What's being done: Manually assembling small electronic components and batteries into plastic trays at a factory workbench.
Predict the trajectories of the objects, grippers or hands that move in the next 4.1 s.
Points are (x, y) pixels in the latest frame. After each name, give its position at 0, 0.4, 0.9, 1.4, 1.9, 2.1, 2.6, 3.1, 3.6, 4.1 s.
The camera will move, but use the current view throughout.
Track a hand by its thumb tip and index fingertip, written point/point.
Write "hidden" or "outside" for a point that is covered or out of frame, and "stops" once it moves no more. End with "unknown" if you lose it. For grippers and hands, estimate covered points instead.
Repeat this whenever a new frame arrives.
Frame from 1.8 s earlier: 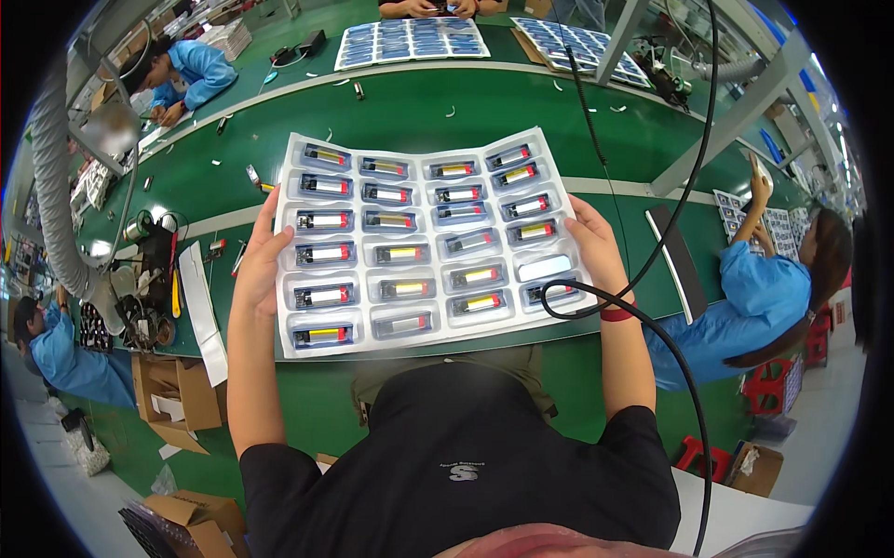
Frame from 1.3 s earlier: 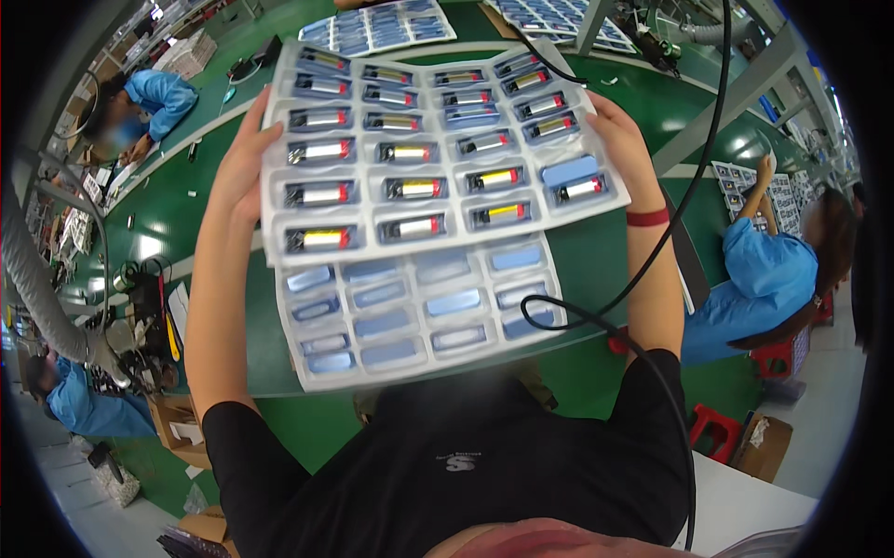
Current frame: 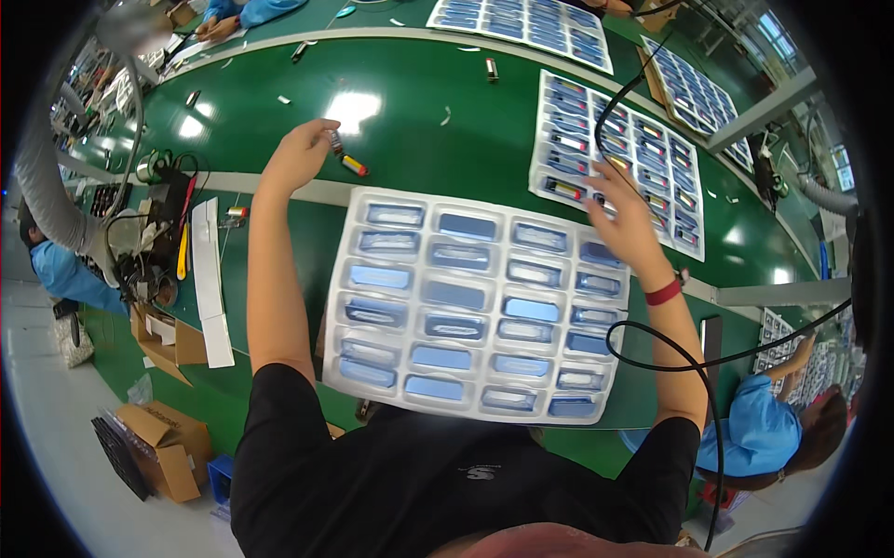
battery module with red end: (352, 165) (372, 152) (467, 205) (474, 183) (462, 210) (487, 218) (452, 206) (456, 202) (468, 199) hidden
blue casing: (394, 215) (394, 215) (405, 213) (417, 153) (424, 164) (438, 168) (460, 190) (466, 195) stops
left hand: (327, 140)/(338, 127) (373, 159)/(379, 146) (391, 204)/(391, 196) (417, 149)/(431, 140) (443, 197)/(447, 149) (451, 205)/(462, 153) (459, 207)/(479, 167) (465, 216)/(488, 179) (472, 216)/(493, 179) (453, 205)/(478, 177)
right hand: (592, 203)/(589, 183) (448, 199)/(445, 164) (500, 198)/(496, 174) (507, 189)/(498, 171) (486, 207)/(477, 192) (513, 226)/(510, 199) (493, 210)/(496, 187) (495, 206)/(503, 187) (500, 205)/(508, 187) (498, 216)/(503, 187)

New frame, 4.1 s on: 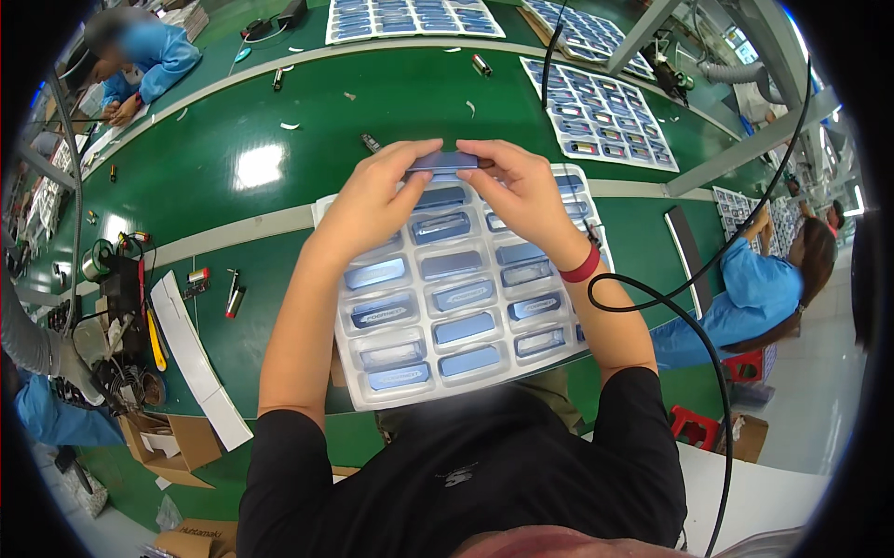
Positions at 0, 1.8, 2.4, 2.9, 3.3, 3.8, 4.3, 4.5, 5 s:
battery module with red end: (370, 142) (420, 102) (404, 153) (409, 161) (398, 153) (390, 163) (383, 171) (381, 175) (378, 197)
blue casing: (444, 162) (377, 202) stops
blue casing: hidden (386, 240) (366, 157) (390, 162) (390, 154) (415, 155) (386, 149) (379, 169) (375, 211)
blue casing: (374, 273) (374, 273) (374, 273) (374, 273) (374, 273) (374, 273) (374, 273) (374, 273) (398, 266)
left hand: (426, 174)/(440, 142) (372, 242)/(371, 229) (374, 159)/(373, 141) (357, 138)/(400, 134) (354, 126)/(405, 132) (409, 167)/(419, 142) (376, 161)/(383, 138) (360, 179)/(361, 146) (375, 280)/(378, 261)
right hand: (470, 173)/(464, 146) (448, 107)/(430, 101) (440, 140)/(424, 131) (437, 156)/(431, 140) (426, 150)/(425, 136) (446, 151)/(439, 129) (411, 152)/(406, 133) (402, 170)/(398, 155) (382, 212)/(375, 200)

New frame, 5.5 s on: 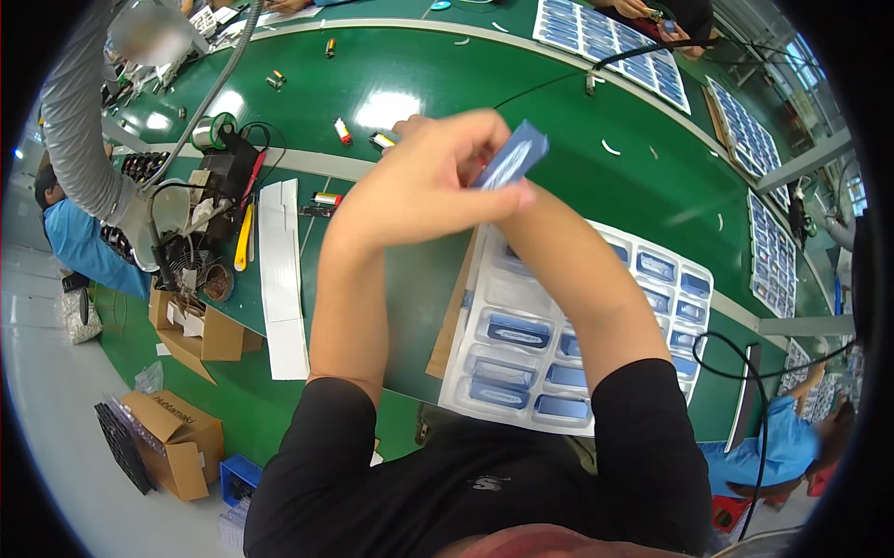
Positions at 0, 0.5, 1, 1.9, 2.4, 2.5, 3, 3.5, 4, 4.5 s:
battery module with red end: (552, 241) (538, 254) stops
battery module with red end: (383, 141) (570, 114) (678, 275) (660, 250) (662, 252) (660, 253) (662, 252) (659, 247) (657, 242) (651, 295)
blue casing: (510, 158) (564, 174) (608, 223) (619, 222) (620, 224) (621, 225) (628, 222) (630, 222) (636, 223) (628, 276)
left hand: (522, 204)/(503, 175) (559, 186)/(577, 146) (609, 241)/(622, 201) (596, 251)/(626, 203) (592, 238)/(621, 199) (591, 237)/(619, 200) (604, 236)/(624, 203) (605, 222)/(617, 201) (601, 210)/(623, 180) (585, 279)/(604, 261)
right hand: (401, 147)/(402, 125) (569, 123)/(568, 105) (633, 247)/(639, 220) (633, 235)/(645, 214) (638, 234)/(646, 218) (636, 238)/(647, 216) (638, 236)/(640, 203) (637, 235)/(645, 214) (647, 224)/(638, 207) (637, 254)/(624, 245)

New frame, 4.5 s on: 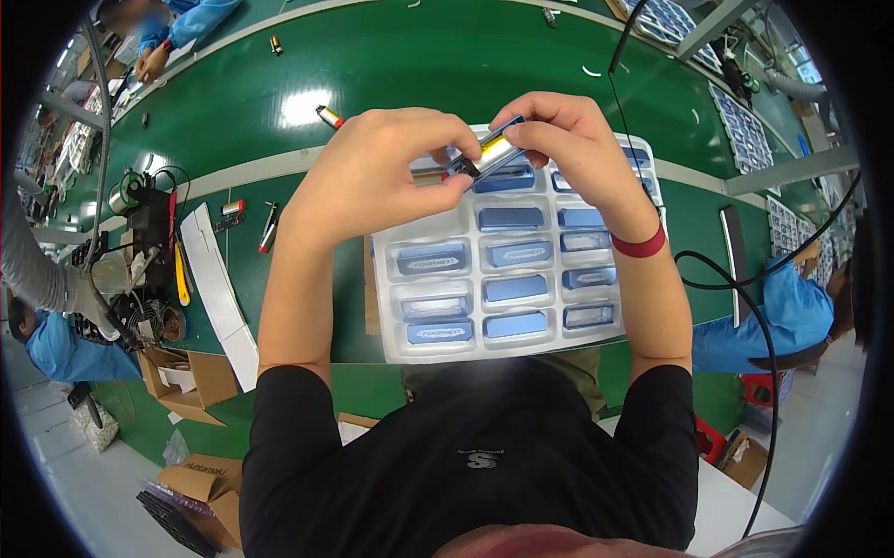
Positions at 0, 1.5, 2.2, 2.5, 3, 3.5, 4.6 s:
battery module with red end: (492, 149) (514, 177) (504, 192) (443, 189) (433, 203) (424, 216) (424, 216)
battery module with red end: (330, 117) (330, 117) (330, 117) (330, 117) (330, 117) (469, 63) (516, 158)
blue casing: (489, 151) (515, 176) (507, 187) (444, 189) (432, 204) (422, 217) (422, 217)
blue casing: (432, 259) (432, 259) (432, 259) (432, 259) (426, 184) (418, 79) (454, 145)
left hand: (455, 177)/(468, 151) (489, 205)/(532, 158) (481, 217)/(534, 176) (426, 165)/(432, 124) (445, 260)/(446, 253) (454, 96)/(420, 47) (457, 166)/(461, 145)
right hand: (511, 130)/(495, 129) (538, 151)/(517, 144) (542, 179)/(517, 163) (470, 182)/(469, 175) (438, 101)/(439, 101) (462, 78)/(467, 66) (511, 185)/(506, 153)

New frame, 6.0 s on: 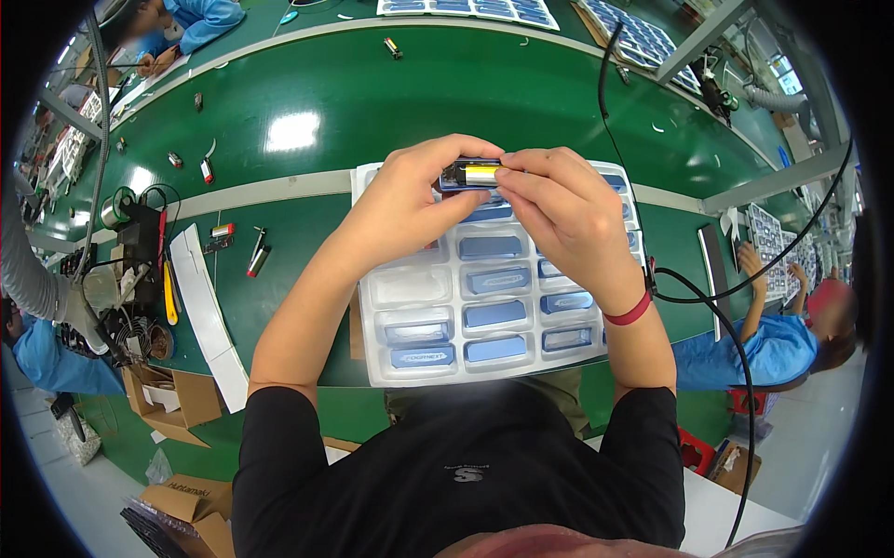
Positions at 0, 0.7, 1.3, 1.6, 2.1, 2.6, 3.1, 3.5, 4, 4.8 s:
battery module with red end: (478, 174) hidden hidden (405, 218) (411, 293) (411, 293) (411, 293) (411, 293) (411, 293) hidden
battery module with red end: (207, 169) (207, 169) (207, 169) (236, 149) (258, 137) (529, 129) (539, 174) (537, 200) (551, 275) (509, 281)
blue casing: (469, 174) (486, 170) (465, 153) (404, 218) (408, 294) (408, 294) (408, 294) (408, 294) (408, 294) hidden
blue casing: (418, 332) (418, 332) (418, 332) (418, 332) (418, 332) (418, 332) (418, 332) (418, 332) (416, 333) (467, 236)
left hand: (477, 199)/(491, 159) (469, 183)/(488, 159) (438, 161)/(455, 133) (310, 122)/(314, 98) (266, 147)/(265, 138) (468, 161)/(480, 118) (467, 176)/(493, 143) (475, 192)/(506, 148) (394, 342)/(389, 328) (431, 255)/(455, 221)
right hand: (511, 194)/(507, 174) (513, 190)/(506, 155) (492, 160)/(482, 137) (438, 206)/(433, 189) (437, 249)/(430, 225) (490, 153)/(491, 108) (489, 174)/(488, 150) (490, 176)/(486, 168) (522, 259)/(504, 241) (502, 249)/(504, 224)

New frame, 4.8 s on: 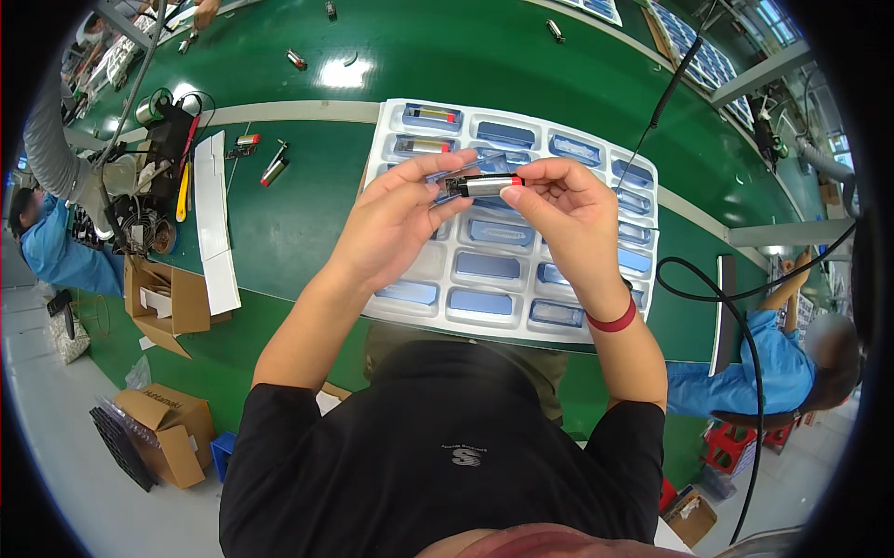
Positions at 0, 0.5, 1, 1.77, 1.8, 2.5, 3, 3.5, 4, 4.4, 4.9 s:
battery module with red end: (486, 184) (481, 185) (482, 184) (489, 182) (490, 181) hidden hidden hidden hidden (403, 272) (407, 268)
battery module with red end: (296, 59) (296, 59) (296, 59) (296, 59) (296, 59) (296, 59) (296, 59) (296, 59) (296, 59) (296, 59) (417, 45)
blue casing: (472, 170) (470, 181) (475, 183) (476, 176) (477, 175) (472, 215) (458, 211) (462, 215) (438, 225) (399, 269) (405, 268)
left hand: (435, 184)/(466, 158) (439, 196)/(470, 159) (444, 202)/(476, 162) (467, 193)/(485, 161) (468, 192)/(486, 161) (451, 231)/(474, 199) (449, 229)/(464, 190) (437, 223)/(454, 186) (409, 223)/(376, 171) (374, 269)/(376, 249) (397, 306)/(396, 285)
right hand: (507, 195)/(514, 172) (505, 188)/(506, 172) (511, 180)/(510, 167) (501, 188)/(514, 161) (502, 187)/(515, 161) (501, 234)/(489, 203) (502, 230)/(495, 193) (497, 230)/(489, 192) (478, 241)/(472, 217) (417, 76)/(409, 66) (427, 65)/(421, 59)

